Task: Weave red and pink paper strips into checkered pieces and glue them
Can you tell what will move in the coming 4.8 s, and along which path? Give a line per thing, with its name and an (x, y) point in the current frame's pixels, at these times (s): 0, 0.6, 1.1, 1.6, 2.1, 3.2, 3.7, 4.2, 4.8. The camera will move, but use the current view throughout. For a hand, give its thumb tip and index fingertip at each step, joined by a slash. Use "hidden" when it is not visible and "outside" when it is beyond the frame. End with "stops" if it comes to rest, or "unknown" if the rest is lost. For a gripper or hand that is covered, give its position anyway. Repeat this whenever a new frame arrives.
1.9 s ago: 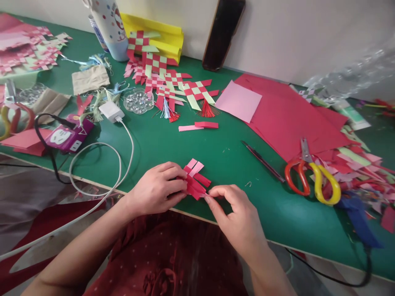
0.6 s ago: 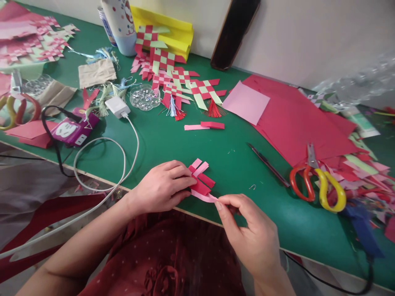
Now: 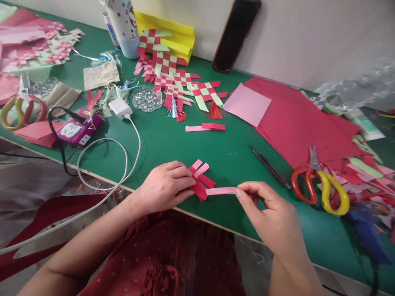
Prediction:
folded pink paper strip: (221, 191) (205, 196) (198, 190) (193, 188) (196, 186) (200, 184) (202, 195) (205, 195) (203, 212)
left hand: (195, 191)/(197, 185) (196, 185)/(195, 185) (195, 187)/(196, 185) (185, 182)/(196, 179) (190, 193)/(194, 190) (195, 196)/(191, 187) (191, 188)/(195, 186) (194, 187)/(194, 187) (192, 185)/(193, 186)
right hand: (239, 189)/(238, 192) (220, 191)/(220, 196) (210, 186)/(205, 189) (205, 179)/(202, 182) (208, 176)/(207, 180) (211, 173)/(209, 176) (215, 201)/(216, 209) (220, 192)/(218, 195) (217, 200)/(215, 206)

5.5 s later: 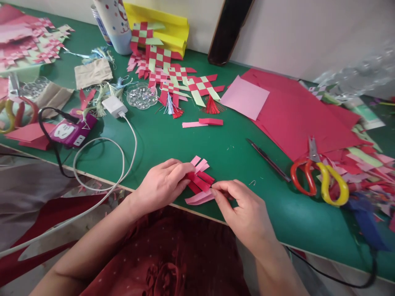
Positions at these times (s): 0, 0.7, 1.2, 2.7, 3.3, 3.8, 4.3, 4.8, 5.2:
folded pink paper strip: (200, 197) (204, 204) (202, 203) (227, 181) (194, 187) (196, 186) (195, 186) (199, 176) (198, 176)
left hand: (189, 178)/(194, 173) (195, 187)/(193, 182) (191, 185)/(193, 183) (190, 182)/(191, 182) (191, 185)/(194, 185) (189, 193)/(200, 173) (195, 203)/(191, 188) (195, 194)/(189, 184) (195, 193)/(189, 187)
right hand: (215, 189)/(212, 191) (218, 200)/(216, 201) (221, 205)/(217, 207) (255, 196)/(249, 194) (206, 187)/(200, 189) (206, 177)/(202, 179) (205, 175)/(202, 176) (208, 172)/(205, 173) (207, 171)/(204, 171)

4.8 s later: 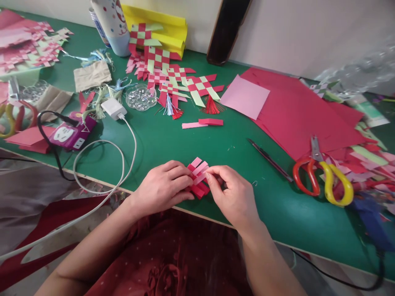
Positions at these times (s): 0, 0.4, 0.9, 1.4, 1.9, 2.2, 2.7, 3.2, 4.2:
folded pink paper strip: (199, 178) (199, 178) (201, 175) (200, 175) (202, 174) (202, 173) (204, 173) (203, 173) (196, 195)
left hand: (196, 196)/(190, 186) (195, 195)/(190, 188) (195, 192)/(192, 182) (190, 185)/(192, 186) (191, 186)/(192, 187) (191, 186)/(192, 186) (192, 185)/(193, 183) (193, 181)/(193, 183) (190, 179)/(197, 184)
right hand: (209, 174)/(206, 175) (208, 172)/(205, 172) (209, 170)/(206, 170) (210, 169)/(206, 168) (213, 179)/(211, 171) (201, 200)/(196, 195) (202, 200)/(196, 197) (203, 200)/(197, 196) (211, 192)/(212, 187)

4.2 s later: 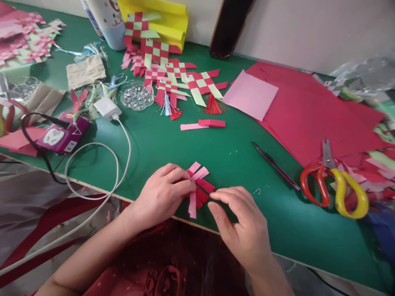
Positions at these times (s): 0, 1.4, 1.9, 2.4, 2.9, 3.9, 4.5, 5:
folded pink paper strip: (193, 204) (202, 180) (202, 182) (190, 201) stops
left hand: (186, 187)/(194, 191) (190, 188)/(198, 183) (187, 187)/(197, 182) (189, 187)/(194, 190) (187, 187)/(190, 192) stops
right hand: (208, 202)/(209, 197) (206, 197)/(204, 196) (206, 198)/(203, 188) (205, 199)/(202, 200) (205, 202)/(205, 196) (205, 188)/(206, 178) (209, 200)/(206, 193) (210, 194)/(196, 182)

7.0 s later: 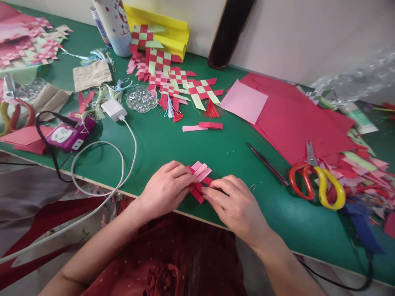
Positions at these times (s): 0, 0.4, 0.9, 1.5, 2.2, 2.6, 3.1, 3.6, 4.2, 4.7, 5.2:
folded pink paper strip: (204, 173) (204, 173) (202, 176) (201, 187) (199, 189) (202, 186) (204, 176) (205, 174) (204, 176) (202, 178) (201, 186)
left hand: (192, 185)/(198, 182) (192, 185)/(199, 182) (197, 180)/(195, 183) (193, 181)/(201, 180) (192, 180)/(199, 182) (191, 180)/(201, 181) (194, 180)/(197, 172) (193, 181)/(202, 166) (194, 180)/(201, 171) (195, 180)/(202, 169) (194, 180)/(205, 172)
right hand: (208, 193)/(200, 190) (206, 196)/(203, 190) (209, 172)/(210, 174) (213, 182)/(213, 181) (209, 181)/(209, 183) (206, 176)/(204, 172) (198, 187)/(198, 166) (211, 176)/(208, 158) (211, 175)/(203, 167) (206, 181)/(201, 182) (202, 187)/(197, 189)

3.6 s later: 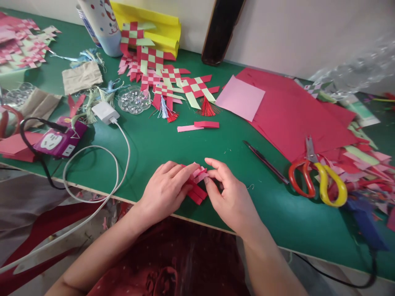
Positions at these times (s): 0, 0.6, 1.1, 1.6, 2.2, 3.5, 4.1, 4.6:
folded pink paper strip: (201, 176) (200, 177) (198, 180) (197, 189) (201, 185) (204, 180) hidden hidden
left hand: (190, 183)/(198, 167) (190, 182)/(197, 173) (191, 182)/(198, 170) (190, 182)/(201, 174) (186, 182)/(196, 181) (188, 182)/(192, 179) (188, 182)/(195, 168) (189, 184)/(193, 174)
right hand: (207, 178)/(204, 159) (207, 177)/(199, 168) (202, 183)/(197, 185) (198, 189)/(192, 192) (207, 188)/(202, 188) (201, 183)/(201, 183) (207, 185)/(207, 189) (204, 189)/(203, 190)

